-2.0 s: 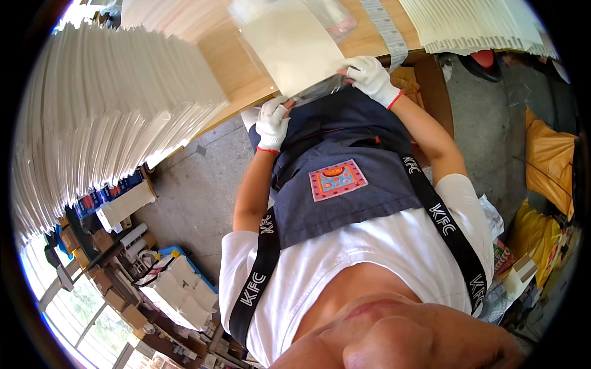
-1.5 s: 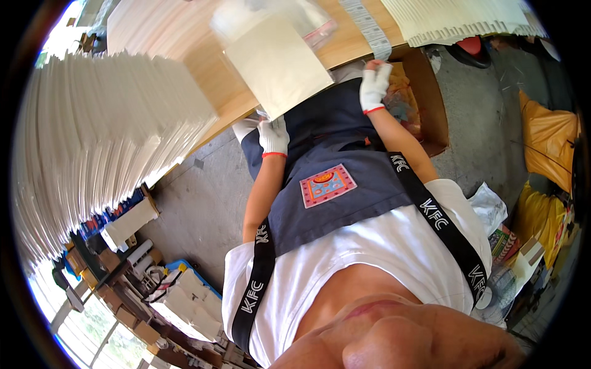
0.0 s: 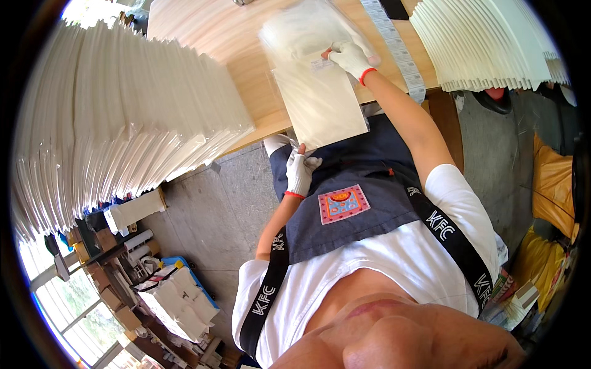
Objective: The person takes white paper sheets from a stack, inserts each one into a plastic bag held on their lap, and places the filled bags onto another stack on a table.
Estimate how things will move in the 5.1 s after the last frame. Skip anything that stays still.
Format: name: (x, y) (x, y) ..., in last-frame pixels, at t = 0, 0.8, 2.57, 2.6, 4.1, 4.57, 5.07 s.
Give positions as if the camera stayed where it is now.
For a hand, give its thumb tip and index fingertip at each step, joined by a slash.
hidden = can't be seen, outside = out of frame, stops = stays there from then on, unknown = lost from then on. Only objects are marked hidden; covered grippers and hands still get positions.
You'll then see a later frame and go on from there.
white paper sheet in clear plastic bag: (319, 103) (311, 40) hidden hidden hidden hidden hidden
white paper sheet: hidden hidden hidden hidden (359, 98) (330, 73) (331, 77)
clear plastic bag: hidden hidden hidden hidden (313, 57) (325, 72) (331, 83)
left hand: (301, 149)/(303, 148) (254, 183)/(234, 146) (295, 129)/(293, 120) (300, 123)/(297, 114) (326, 93)/(325, 88) (336, 128)/(340, 129) (315, 133)/(321, 135)
right hand: (331, 57)/(328, 57) (374, 64)/(358, 51) unknown

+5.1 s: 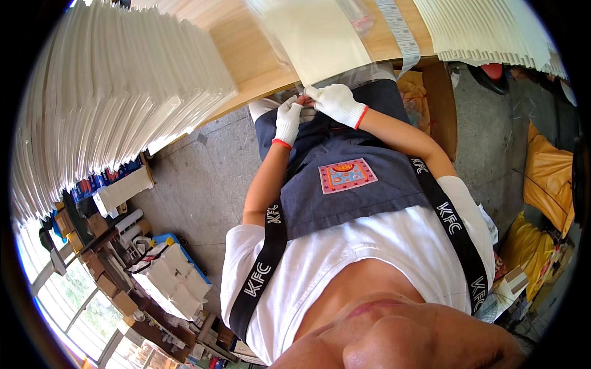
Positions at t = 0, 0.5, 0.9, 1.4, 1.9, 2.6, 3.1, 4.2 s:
white paper sheet: (319, 39) (319, 46) (318, 42) (309, 53) (315, 50) (312, 49) (317, 61) hidden
clear plastic bag: (319, 44) (318, 51) (317, 44) (309, 53) (315, 50) (312, 49) (317, 61) hidden
long strip of barcode labels: (399, 31) (399, 31) (399, 31) (399, 30) (413, 40) (405, 1) stops
small barcode label: hidden hidden hidden hidden (414, 82) (340, 45) (321, 26) hidden
left hand: (302, 97)/(308, 100) (291, 102)/(292, 97) (300, 101)/(299, 100) (290, 101)/(292, 96) (392, 80)/(394, 81) (299, 100)/(299, 97) (289, 107)/(289, 107) unknown
right hand: (311, 102)/(315, 95) (443, 127)/(444, 122) (369, 83)/(366, 70) (409, 68)/(414, 68) (422, 84)/(418, 69) (356, 39)/(350, 35) (338, 13)/(347, 10) unknown

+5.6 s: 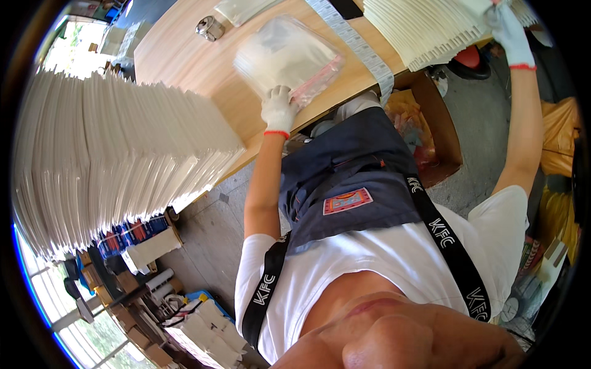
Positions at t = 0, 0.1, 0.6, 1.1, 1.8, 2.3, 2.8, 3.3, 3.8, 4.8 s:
white paper sheet: (466, 9) (430, 14) (332, 97) (330, 90) (300, 81) (300, 85) (301, 89) stops
clear plastic bag: (288, 61) (286, 62) (282, 55) (278, 58) (290, 84) (295, 91) (299, 94) stops
long strip of barcode labels: (355, 41) (355, 41) (355, 41) (355, 41) (355, 41) (355, 41) (355, 41) (355, 41) (369, 57) (360, 62)
left hand: (292, 100)/(287, 92) (293, 94)/(288, 86) (275, 87)/(278, 81) (291, 99)/(285, 89) (322, 136)/(326, 131) (302, 138)/(307, 140) (296, 147)/(299, 146) (300, 145)/(301, 140) (287, 146)/(284, 143) (366, 126)/(368, 129)
right hand: outside (461, 12)/(450, 9) (374, 102)/(366, 97) (368, 114)/(363, 107) (341, 114)/(331, 111) (310, 138)/(311, 132) (424, 118)/(425, 118) (350, 108)/(349, 103) (388, 91)/(393, 88) (385, 90)/(383, 85)

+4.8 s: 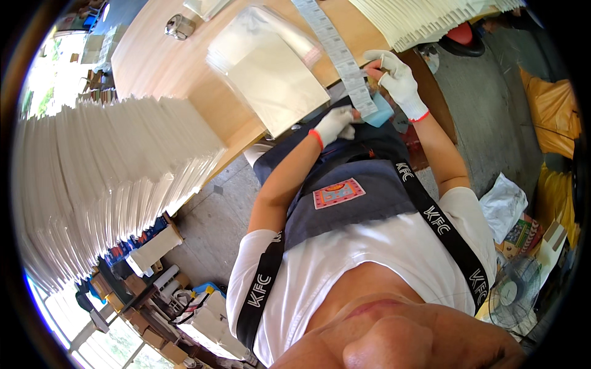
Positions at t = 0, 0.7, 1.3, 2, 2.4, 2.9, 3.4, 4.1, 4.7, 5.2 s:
white paper sheet: (276, 85) (283, 107) (223, 68) hidden hidden hidden hidden hidden hidden hidden
clear plastic bag: (276, 85) (283, 107) (223, 68) hidden hidden hidden hidden hidden hidden hidden
white paper sheet: hidden hidden hidden hidden hidden hidden (370, 0) (331, 89) (312, 81) (272, 74)
clear plastic bag: hidden hidden hidden (257, 58) (257, 58) (259, 56) (260, 55) (258, 55) (259, 63) (269, 76)
long strip of barcode labels: (334, 50) (306, 44) stops
small barcode label: (371, 68) (273, 69) hidden hidden hidden hidden hidden hidden hidden hidden
left hand: (352, 112)/(354, 115) (287, 151)/(288, 153) (242, 166)/(230, 155) (52, 281)/(45, 270) (210, 206)/(208, 201) (260, 156)/(261, 148) (275, 88)/(269, 79) (260, 88)/(260, 81) (275, 98)/(278, 89) (294, 125)/(298, 125)
right hand: (369, 75)/(366, 70) (279, 60)/(282, 50) (312, 59)/(296, 55) unknown

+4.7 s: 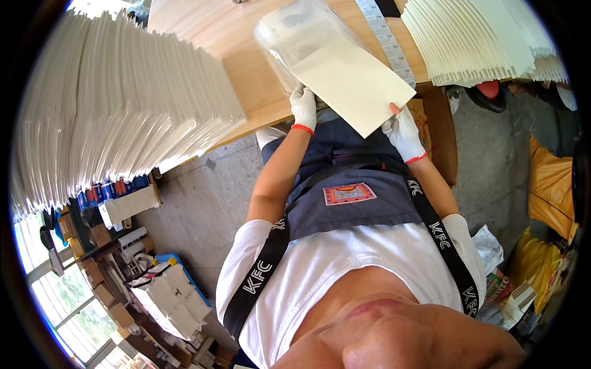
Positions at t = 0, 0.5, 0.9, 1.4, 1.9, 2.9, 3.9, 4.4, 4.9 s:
white paper sheet: (353, 85) (315, 66) (313, 69) (312, 73) (310, 75) (307, 87) (305, 90) (304, 72) hidden
clear plastic bag: (309, 51) (311, 66) (313, 74) (314, 78) (311, 75) (307, 87) (305, 90) (304, 72) hidden
long strip of barcode labels: (387, 41) (387, 41) (387, 41) (387, 41) (387, 41) (402, 69) (385, 29) stops
small barcode label: hidden hidden hidden hidden hidden (408, 108) (303, 53) (301, 44) hidden
left hand: (311, 88)/(315, 82) (318, 121)/(321, 122) (302, 124)/(306, 125) (294, 132)/(295, 129) (298, 129)/(296, 128) (379, 117)/(379, 109) (288, 131)/(288, 132) (288, 108)/(283, 115) unknown
right hand: (392, 104)/(389, 97) (351, 106)/(339, 102) (312, 125)/(316, 119) (444, 131)/(440, 126) (357, 105)/(356, 101) (418, 110)/(415, 104) (311, 46)/(312, 42) (356, 97)/(350, 97) unknown

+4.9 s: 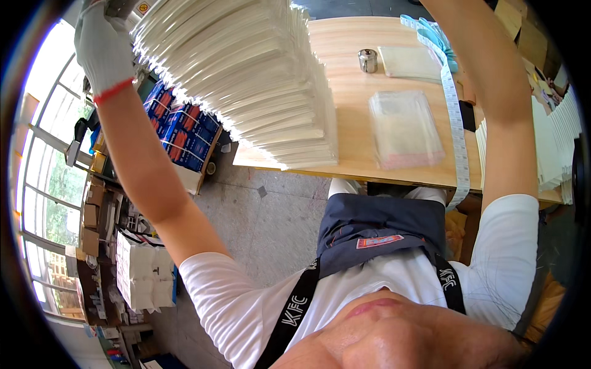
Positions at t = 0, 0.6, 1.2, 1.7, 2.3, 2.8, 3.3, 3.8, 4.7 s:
white paper sheet: hidden hidden hidden (538, 162) (426, 190) (419, 177) (397, 178) (402, 154) (396, 162)
clear plastic bag: (405, 129) (405, 129) (405, 129) (408, 129) (406, 129) (402, 132) (396, 155) (403, 151) (399, 162)
left hand: (104, 0)/outside (215, 158)/(214, 152) (350, 194)/(354, 189) (389, 159)/(390, 151) (381, 154)/(384, 150) (384, 164)/(378, 149) (375, 191)/(379, 189) (380, 196)/(382, 199) (363, 196)/(363, 201)
right hand: outside (449, 87)/(441, 85) (546, 171)/(544, 176) (555, 156)/(548, 152) (450, 211)/(447, 205) (435, 203)/(433, 198) (416, 203)/(413, 199) (412, 193)/(403, 188) (462, 222)/(459, 224)

